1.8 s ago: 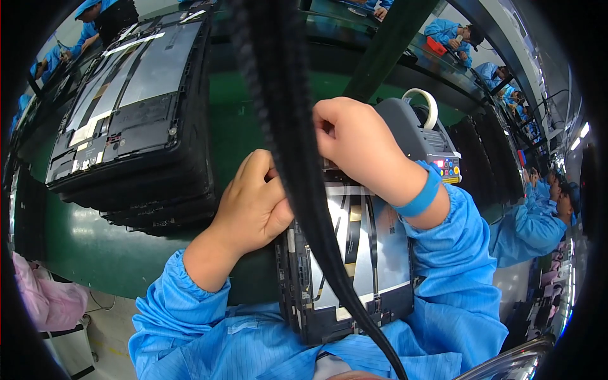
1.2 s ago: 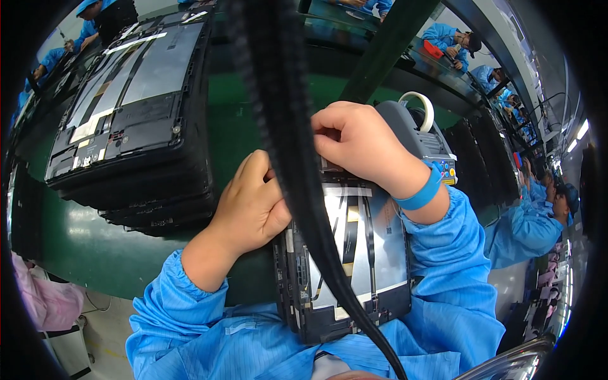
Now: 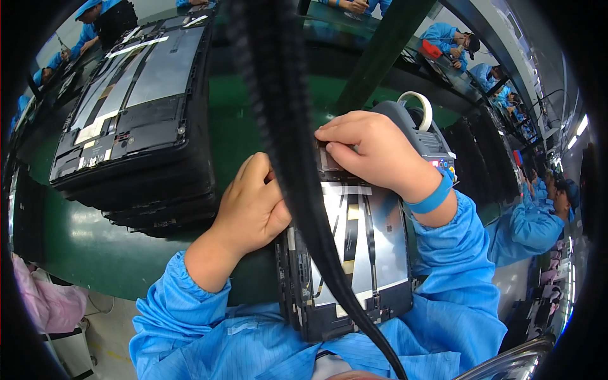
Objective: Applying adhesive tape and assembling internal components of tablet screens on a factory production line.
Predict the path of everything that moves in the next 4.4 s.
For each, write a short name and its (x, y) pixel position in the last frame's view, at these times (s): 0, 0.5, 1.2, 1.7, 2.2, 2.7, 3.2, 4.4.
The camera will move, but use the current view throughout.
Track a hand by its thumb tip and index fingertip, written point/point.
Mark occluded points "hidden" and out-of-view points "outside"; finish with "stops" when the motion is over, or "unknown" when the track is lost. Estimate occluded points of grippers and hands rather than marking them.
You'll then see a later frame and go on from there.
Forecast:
short white tape strip: hidden (454, 157) (454, 157) (454, 157) (444, 152) (441, 140) (384, 129) (392, 130)
left hand: (301, 205)/(302, 175) (295, 200)/(302, 172) (316, 207)/(303, 160) (349, 211)/(320, 158) (366, 204)/(379, 169) (358, 202)/(370, 162) (361, 205)/(374, 173) (363, 171)/(359, 165)
right hand: (331, 149)/(318, 137) (344, 140)/(334, 128) (410, 237)/(391, 211) (404, 245)/(375, 215) (455, 148)/(449, 151) (443, 158)/(444, 140) (376, 179)/(380, 131) (378, 173)/(390, 133)

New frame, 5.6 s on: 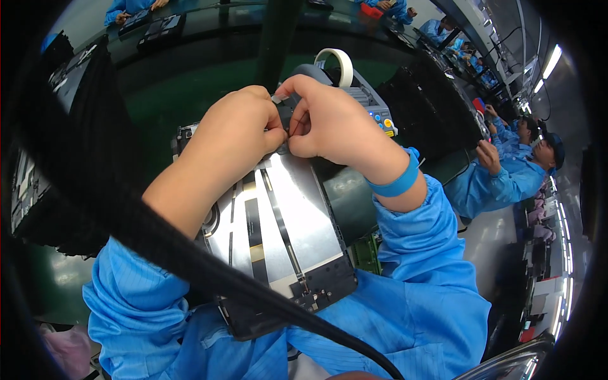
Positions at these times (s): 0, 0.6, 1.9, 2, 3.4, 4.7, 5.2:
short white tape strip: (276, 98) hidden hidden hidden hidden (323, 161) (284, 91)
left hand: (277, 137)/(271, 135) (276, 138)/(269, 135) (280, 137)/(278, 130) (279, 136)/(275, 131) (267, 126)/(261, 127) (287, 149)/(292, 138) (267, 151)/(276, 138)
right hand: (296, 146)/(285, 102) (291, 137)/(284, 96) (298, 137)/(293, 98) (298, 137)/(293, 98) (294, 137)/(279, 96) (317, 211)/(321, 157) (284, 132)/(282, 92)

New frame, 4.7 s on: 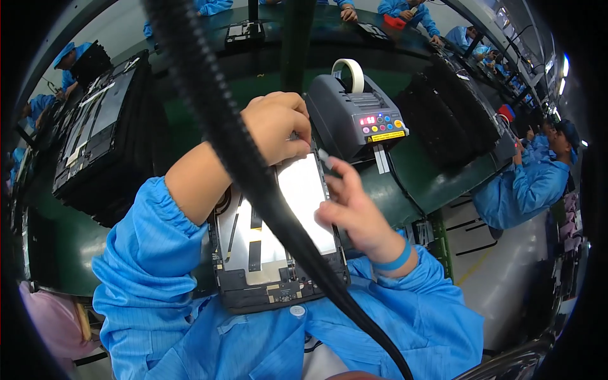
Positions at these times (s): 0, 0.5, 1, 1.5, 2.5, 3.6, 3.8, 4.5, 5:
open tablet assembly with silver backing: (275, 211) (271, 212) (267, 213) (267, 213) (267, 218) stops
short white tape strip: (323, 156) (293, 101) (292, 103) (294, 105) (299, 112) hidden hidden hidden hidden
left hand: (298, 150)/(303, 141) (280, 151)/(288, 141) (276, 155)/(286, 142) (278, 167)/(292, 153) (286, 149)/(281, 146) (256, 153)/(285, 150) (248, 153)/(281, 150) (265, 162)/(283, 151) (273, 163)/(288, 150)
right hand: (322, 202)/(330, 158) (296, 136)/(295, 103) (299, 144)/(294, 108) (303, 149)/(296, 109) (301, 151)/(296, 111) (297, 147)/(302, 149) (297, 149)/(303, 149) (300, 151)/(310, 150) (306, 148)/(314, 149)

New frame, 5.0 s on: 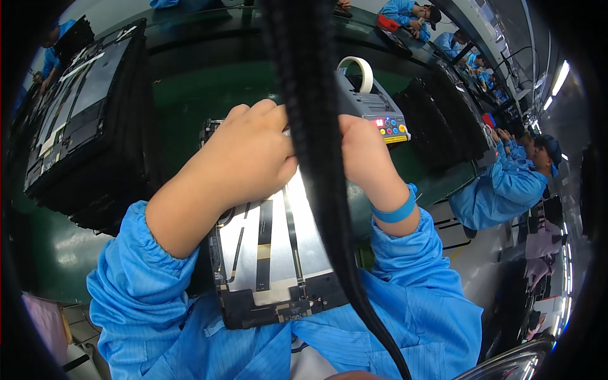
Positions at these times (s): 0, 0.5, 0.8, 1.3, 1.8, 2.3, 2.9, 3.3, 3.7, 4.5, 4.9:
open tablet assembly with silver backing: (275, 222) (275, 222) (275, 222) (280, 227) (48, 59) (67, 79) (97, 56) (37, 115) hidden hidden hidden
tall stack of black tablet assemblies: (95, 141) (95, 141) (95, 141) (95, 141) (95, 141) (95, 141) (108, 141) (59, 192) (37, 215) (34, 190) (26, 191)
short white tape strip: hidden hidden (309, 145) (331, 105) hidden hidden hidden hidden hidden hidden hidden
left hand: (284, 158)/(300, 145) (295, 191)/(298, 151) (271, 283)/(218, 160) (282, 351)/(183, 218) unknown
right hand: (316, 144)/(323, 146) (307, 137)/(321, 136) (352, 169)/(340, 150) (392, 284)/(361, 172) (70, 63)/(92, 31) (65, 111)/(125, 37) (136, 123)/(142, 138) (92, 147)/(102, 181) (59, 194)/(80, 210) (415, 220)/(377, 207) (402, 204)/(387, 194)

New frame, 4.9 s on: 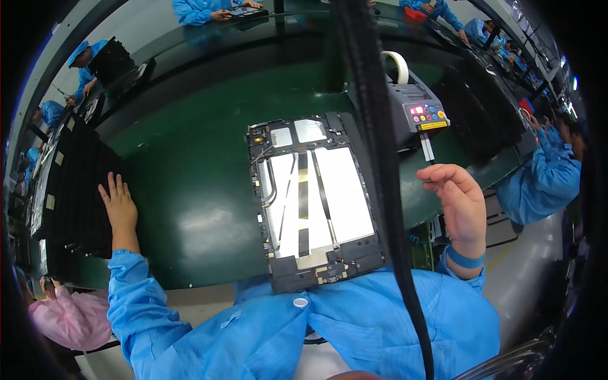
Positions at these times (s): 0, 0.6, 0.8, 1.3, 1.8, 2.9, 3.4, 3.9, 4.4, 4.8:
long white tape strip: (427, 147) (427, 147) (427, 147) (427, 147) (427, 147) (231, 128) (226, 153) (242, 119) (243, 123) (250, 114)
left hand: (126, 198)/(122, 183) (228, 171)/(227, 163) (261, 157)/(257, 154) (250, 155)/(248, 159) (244, 156)/(242, 161) (254, 167)/(253, 161) (262, 173)/(259, 165) (262, 173)/(260, 160) (262, 171)/(260, 163) (260, 169)/(258, 155)
right hand: (446, 184)/(432, 175) (362, 156)/(358, 154) (339, 138)/(337, 136) (511, 283)/(528, 263) (435, 155)/(430, 155) (268, 147)/(246, 135) (259, 157)/(244, 148) (269, 141)/(255, 125) (267, 141)/(254, 127) (269, 138)/(261, 119)

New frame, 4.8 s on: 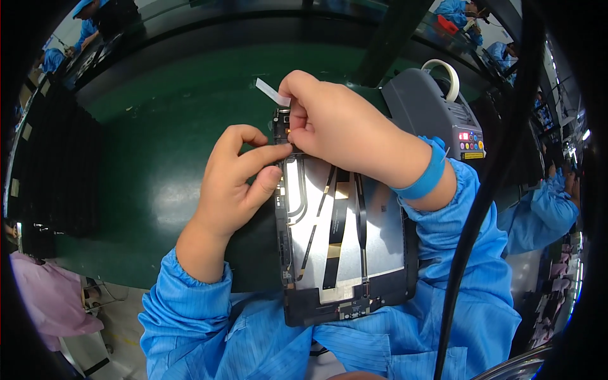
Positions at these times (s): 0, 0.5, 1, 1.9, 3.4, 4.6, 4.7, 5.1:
long white tape strip: (272, 93) (284, 76) (279, 79) (280, 80) (282, 82) (292, 91) stops
left hand: (279, 170)/(279, 150) (277, 167)/(284, 151) (281, 167)/(288, 140) (278, 169)/(285, 137) (278, 155)/(288, 138) (283, 152)/(286, 135) stops
right hand: (295, 130)/(290, 103) (299, 124)/(297, 93) (298, 124)/(294, 94) (297, 124)/(293, 94) (305, 122)/(295, 96) (318, 133)/(308, 105) stops

